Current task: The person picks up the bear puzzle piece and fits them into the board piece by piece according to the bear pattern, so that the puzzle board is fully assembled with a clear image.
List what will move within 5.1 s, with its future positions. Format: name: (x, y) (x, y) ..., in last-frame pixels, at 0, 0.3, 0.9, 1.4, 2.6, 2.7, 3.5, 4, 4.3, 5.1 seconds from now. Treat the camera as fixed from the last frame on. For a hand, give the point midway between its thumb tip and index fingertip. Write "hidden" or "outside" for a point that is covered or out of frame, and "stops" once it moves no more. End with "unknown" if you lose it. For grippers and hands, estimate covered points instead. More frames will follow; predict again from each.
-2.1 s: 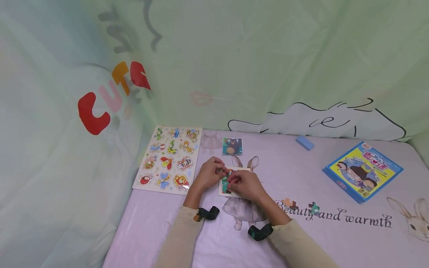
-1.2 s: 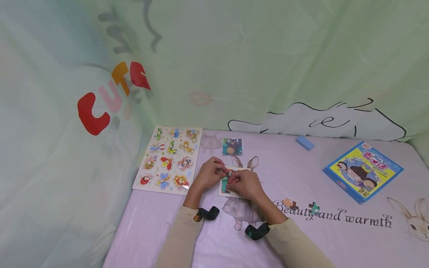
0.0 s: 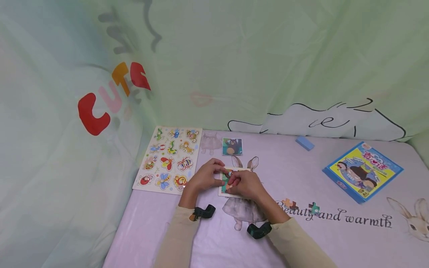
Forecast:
orange and brown jigsaw piece: (290, 203) (290, 203) (290, 203) (290, 203) (287, 203) (287, 203) (284, 201) (268, 194) (258, 192) (238, 189)
left hand: (236, 179) (234, 184) stops
right hand: (238, 188) (238, 188) (238, 188) (242, 187) (295, 202) (295, 203) (292, 201) (276, 193) (268, 190) (253, 187)

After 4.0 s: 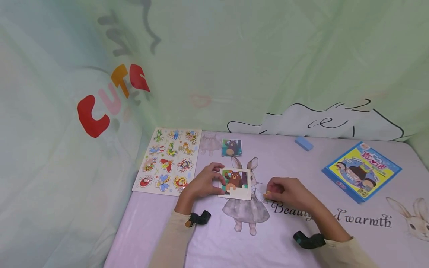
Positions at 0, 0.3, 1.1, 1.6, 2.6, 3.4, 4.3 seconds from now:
orange and brown jigsaw piece: (267, 195) (258, 193) (238, 190) (234, 190) stops
right hand: (276, 194) (268, 190) (253, 187) (248, 188) (249, 186) (250, 187) (276, 189)

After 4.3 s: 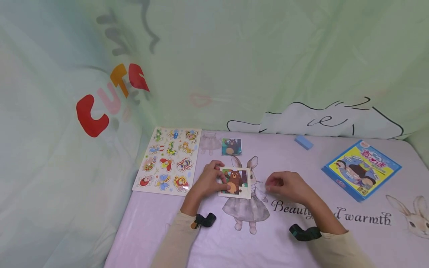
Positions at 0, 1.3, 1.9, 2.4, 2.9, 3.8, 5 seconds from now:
teal and dark jigsaw piece: hidden (313, 207) (313, 207) (311, 207) (299, 199) (262, 192) (245, 188)
right hand: (275, 187) (322, 205) (321, 205) (318, 203) (307, 197) (272, 189) (255, 185)

